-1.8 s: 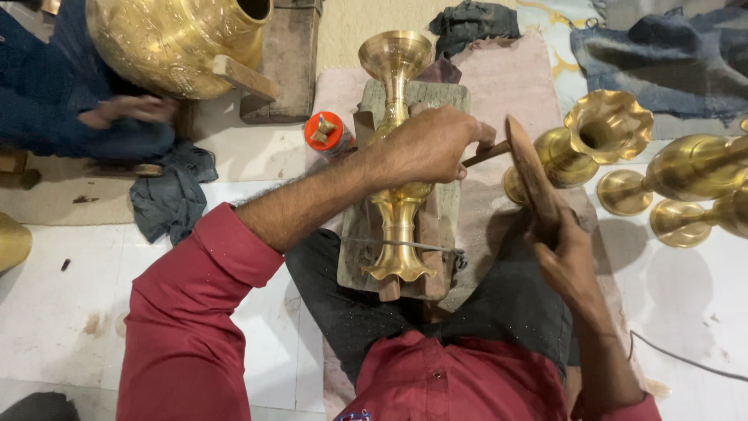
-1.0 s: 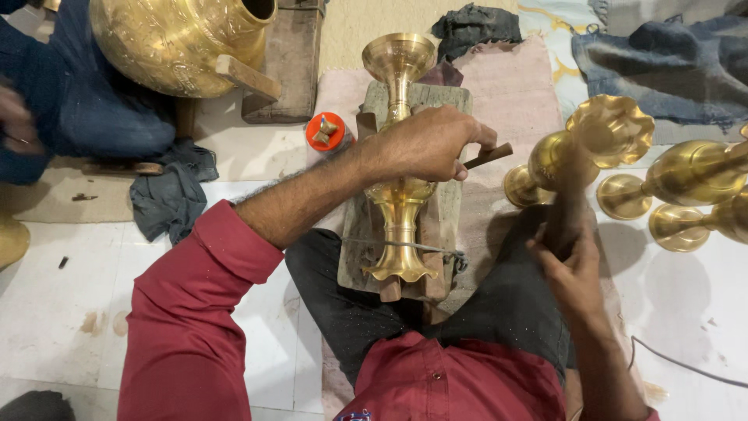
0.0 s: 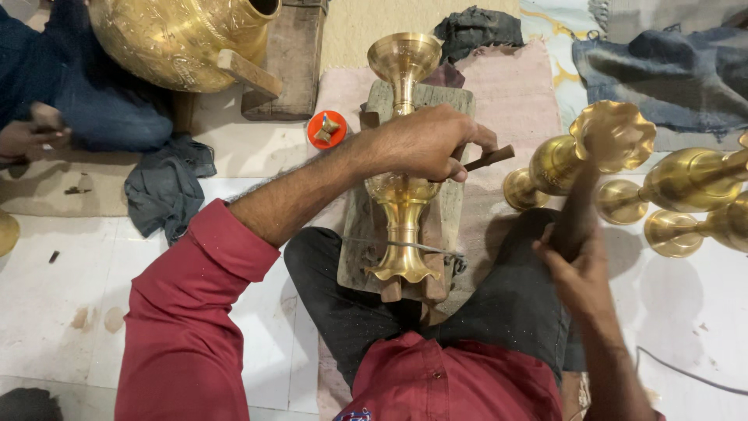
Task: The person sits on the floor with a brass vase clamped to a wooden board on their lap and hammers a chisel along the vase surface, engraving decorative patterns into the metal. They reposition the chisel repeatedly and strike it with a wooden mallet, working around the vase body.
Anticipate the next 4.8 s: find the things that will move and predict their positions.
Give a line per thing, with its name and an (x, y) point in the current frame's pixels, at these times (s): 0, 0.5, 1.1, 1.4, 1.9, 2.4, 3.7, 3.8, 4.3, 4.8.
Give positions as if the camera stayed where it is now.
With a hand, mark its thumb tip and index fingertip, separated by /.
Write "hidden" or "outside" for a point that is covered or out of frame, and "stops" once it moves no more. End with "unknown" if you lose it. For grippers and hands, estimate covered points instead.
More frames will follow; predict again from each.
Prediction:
metal chisel: (478, 163) (477, 162) (471, 162) (472, 162) (471, 161) (469, 162) (461, 159) (459, 159) (456, 158) (453, 156)
wooden mallet stick: (581, 199) (545, 193) (612, 185) (551, 192) (557, 186) (587, 193) (578, 196) (604, 180) (617, 174) (624, 157)
left hand: (466, 181)/(493, 147) (463, 180)/(490, 148) (461, 179)/(490, 137) (462, 178)/(493, 141) (460, 179)/(492, 144) (455, 176)/(487, 139) (447, 175)/(478, 136) (446, 175)/(474, 138) (438, 171)/(470, 134) (439, 172)/(462, 136)
right hand: (541, 246)/(578, 200) (546, 246)/(563, 199) (549, 237)/(589, 207) (552, 245)/(573, 197) (564, 238)/(583, 189) (566, 237)/(592, 184) (565, 229)/(579, 174) (575, 222)/(609, 162) (574, 214)/(608, 173) (572, 204)/(611, 156)

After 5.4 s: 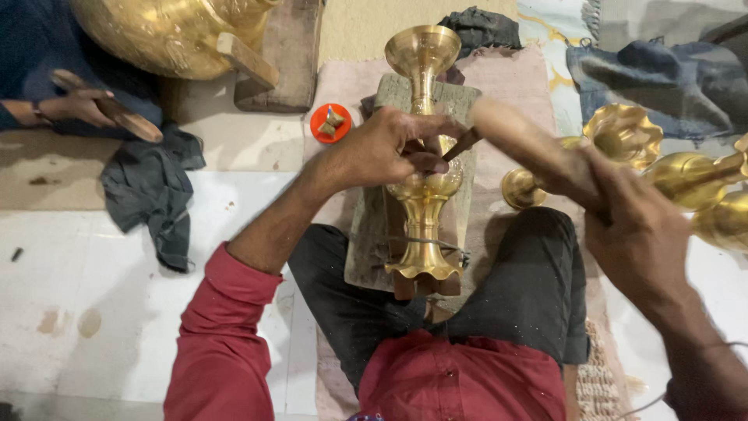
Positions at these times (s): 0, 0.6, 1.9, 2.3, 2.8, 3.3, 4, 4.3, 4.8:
metal chisel: (453, 152) (450, 150) (433, 155) (426, 156) (423, 156) (431, 136) (465, 183) (468, 188) (471, 188)
wooden mallet stick: (541, 158) (632, 119) (512, 146) (598, 104) (622, 111) (518, 216) (474, 236) (470, 238) (530, 225)
left hand: (440, 165)/(468, 135) (439, 168)/(462, 128) (426, 175)/(444, 138) (422, 174)/(436, 131) (414, 170)/(428, 133) (428, 151)/(440, 122) (449, 185)/(484, 173) (445, 184)/(490, 175) (449, 189)/(494, 175)
right hand: (586, 205)/(588, 157) (575, 190)/(620, 145) (597, 196)/(585, 145) (585, 180)/(624, 112) (579, 181)/(617, 129) (496, 271)/(518, 252) (457, 279)/(484, 245) (466, 274)/(493, 234) (497, 266)/(506, 254)

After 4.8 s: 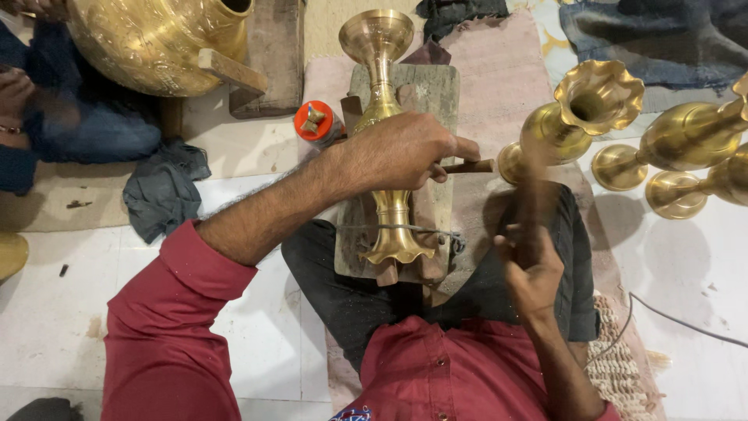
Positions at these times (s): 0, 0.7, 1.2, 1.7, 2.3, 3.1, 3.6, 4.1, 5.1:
metal chisel: (458, 168) (459, 163) (458, 163) (456, 163) (454, 161) (448, 161) (444, 160) (438, 161) (433, 160)
wooden mallet stick: (532, 201) (539, 197) (586, 211) (600, 200) (529, 186) (593, 185) (616, 177) (599, 177) (507, 150)
left hand: (436, 172)/(480, 153) (439, 166)/(479, 147) (442, 167)/(481, 148) (440, 169)/(477, 147) (439, 168)/(473, 146) (436, 171)/(469, 143) (438, 177)/(463, 145) (435, 178)/(460, 142) (425, 177)/(444, 146)
right hand: (501, 246)/(510, 233) (512, 235)/(528, 232) (522, 235)/(537, 227) (522, 230)/(540, 226) (517, 228)/(541, 218) (533, 217)/(572, 212) (535, 213)/(568, 200) (533, 209)/(564, 202) (540, 199)/(579, 178)

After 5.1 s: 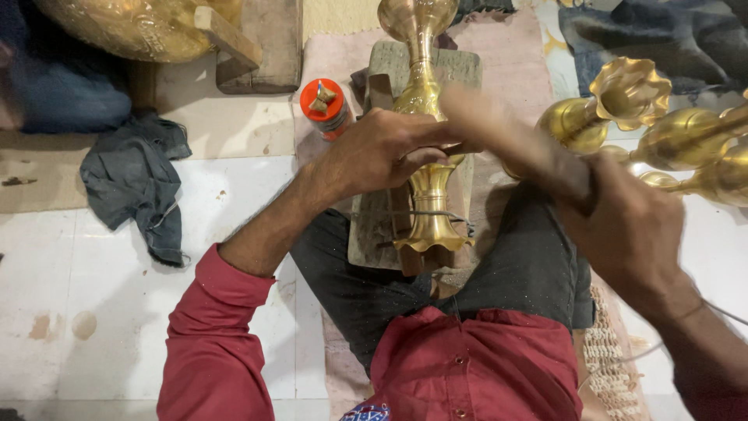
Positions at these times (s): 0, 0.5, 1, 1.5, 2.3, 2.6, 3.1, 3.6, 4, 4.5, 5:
metal chisel: (455, 150) (450, 151) (442, 152) (440, 152) (386, 109) (419, 103) (482, 136) (473, 155) (472, 157) (474, 148) (470, 152)
wooden mallet stick: (520, 144) (514, 135) (527, 142) (560, 189) (563, 137) (559, 171) (482, 202) (464, 212) (506, 194) (529, 183) (474, 198)
left hand: (445, 167)/(467, 135) (438, 162)/(461, 133) (435, 162)/(447, 137) (430, 164)/(442, 139) (393, 119)/(395, 99) (424, 121)/(430, 81) (466, 157)/(492, 122) (456, 172)/(487, 145) (453, 173)/(480, 147) (459, 166)/(483, 136) (453, 166)/(480, 142)
right hand: (551, 193)/(590, 174) (549, 181)/(580, 164) (559, 176)/(582, 152) (562, 174)/(575, 144) (552, 195)/(588, 171) (529, 233)/(545, 215) (459, 250)/(479, 233) (461, 243)/(477, 224) (483, 238)/(491, 227) (501, 237)/(506, 221) (480, 248)/(484, 232)

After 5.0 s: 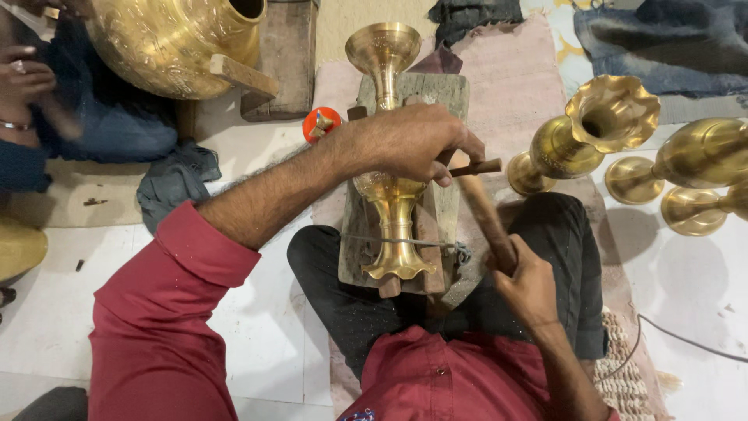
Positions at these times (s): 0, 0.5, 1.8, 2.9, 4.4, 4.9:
metal chisel: (466, 171) (468, 166) (466, 167) (463, 165) (447, 161) (444, 154)
wooden mallet stick: (485, 214) (578, 200) (583, 202) (619, 182) (581, 176) (533, 160)
left hand: (448, 185)/(477, 160) (452, 182)/(479, 150) (448, 182)/(480, 151) (443, 180)/(479, 150) (431, 173)/(463, 143) (424, 168)/(451, 141)
right hand: (491, 265)/(495, 249) (510, 241)/(513, 234) (513, 229)/(523, 224) (527, 225)/(536, 221) (550, 198)/(571, 196) (550, 210)/(573, 196)

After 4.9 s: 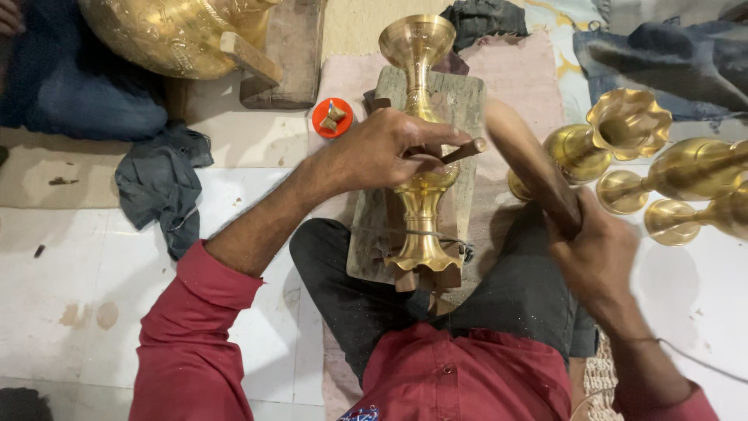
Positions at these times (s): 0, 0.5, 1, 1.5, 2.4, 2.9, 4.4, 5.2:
metal chisel: (457, 154) (456, 159) (447, 155) (417, 120) (471, 153) (472, 151) (479, 155) (470, 152)
wooden mallet stick: (534, 167) (581, 179) (588, 178) (516, 190) (519, 177) (538, 166) (585, 187) (500, 191)
left hand: (436, 167)/(465, 142) (438, 171)/(471, 146) (435, 174)/(458, 138) (419, 144)/(428, 102) (459, 168)/(480, 136) (462, 166)/(484, 131) (466, 170)/(500, 136) (453, 156)/(490, 130)
right hand: (548, 215)/(570, 203) (550, 206)/(571, 195) (566, 194)/(583, 185) (518, 239)/(546, 200) (522, 230)/(537, 183) (557, 219)/(580, 167) (555, 222)/(600, 176) (527, 242)/(527, 194)

